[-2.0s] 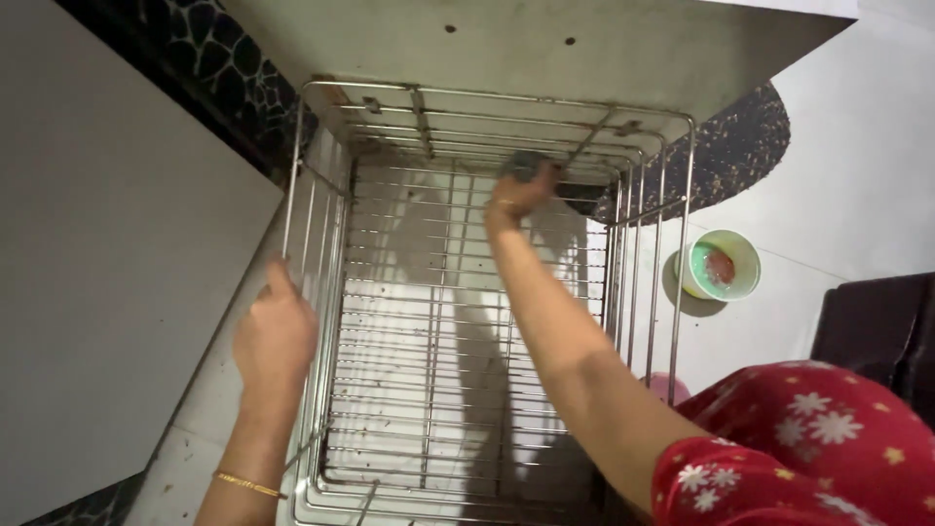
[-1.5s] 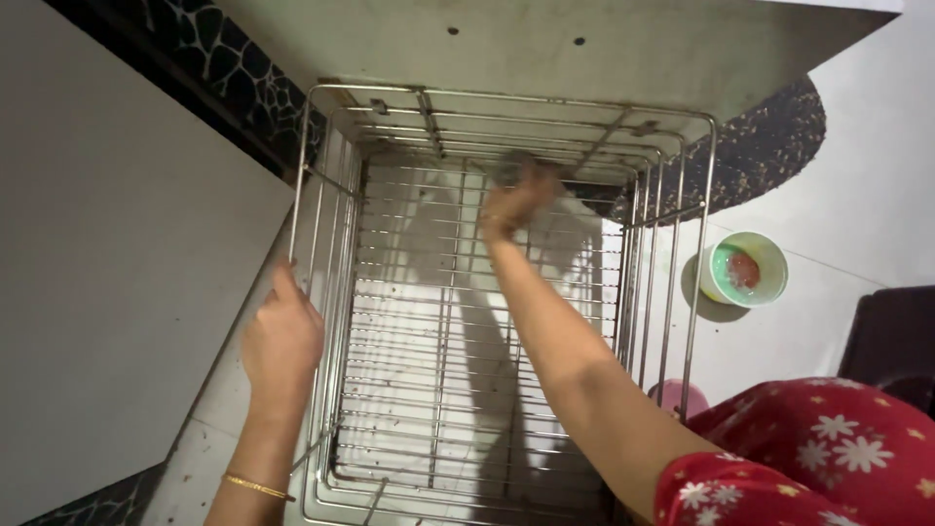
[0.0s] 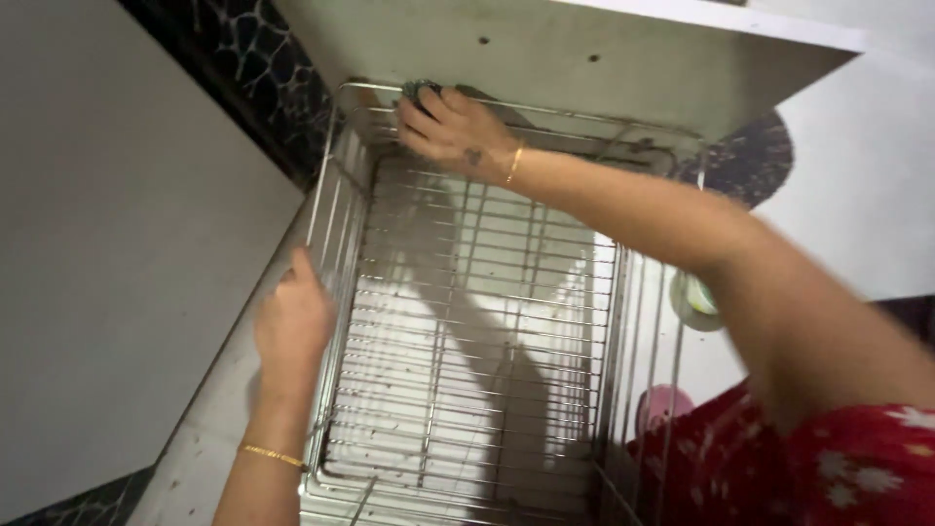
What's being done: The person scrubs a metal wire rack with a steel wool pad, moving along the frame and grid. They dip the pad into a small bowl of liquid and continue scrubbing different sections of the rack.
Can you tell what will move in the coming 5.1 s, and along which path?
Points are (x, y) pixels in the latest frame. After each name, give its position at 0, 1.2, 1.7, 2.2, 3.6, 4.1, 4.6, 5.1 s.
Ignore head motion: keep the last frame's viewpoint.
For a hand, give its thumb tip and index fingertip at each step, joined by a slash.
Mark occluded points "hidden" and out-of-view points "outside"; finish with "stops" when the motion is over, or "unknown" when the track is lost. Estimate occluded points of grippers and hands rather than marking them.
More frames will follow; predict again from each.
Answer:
steel wool scrubbing pad: (419, 95) (507, 121) (552, 135) (620, 144) (477, 169) (463, 172) (490, 255) (431, 258)
left hand: (319, 278)/(298, 248) (304, 272)/(291, 240) (306, 272)/(290, 241) (300, 279)/(286, 248) (297, 298)/(285, 259) (297, 298)/(283, 258) (309, 294)/(287, 252) (414, 264)/(409, 252)
right hand: (434, 138)/(414, 125) (517, 165)/(500, 143) (545, 178)/(540, 150) (619, 208)/(610, 179) (486, 201)/(478, 189) (478, 198)/(473, 191) (501, 269)/(483, 230) (433, 252)/(430, 210)

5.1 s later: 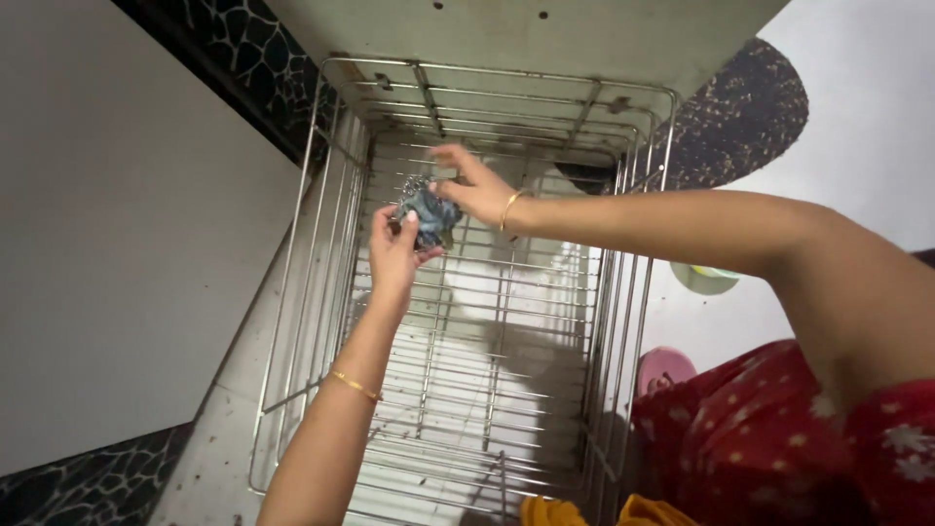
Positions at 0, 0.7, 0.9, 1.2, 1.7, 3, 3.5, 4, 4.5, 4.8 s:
steel wool scrubbing pad: (430, 210) (561, 135) (499, 127) (542, 131) (503, 145) (383, 135) (389, 130) (396, 131) (417, 129) (390, 134)
left hand: (413, 216)/(409, 207) (308, 255)/(286, 220) (308, 255)/(293, 232) (305, 255)/(294, 235) (307, 258)/(290, 236) (314, 273)/(283, 249) (307, 268)/(275, 246) (309, 269)/(276, 243) stops
right hand: (430, 205)/(426, 166) (546, 123)/(573, 129) (478, 125)/(512, 117) (514, 130)/(543, 123) (470, 142)/(499, 136) (406, 168)/(385, 159) (410, 159)/(399, 147) (402, 158)/(402, 150) (408, 160)/(400, 148) (398, 160)/(383, 146)

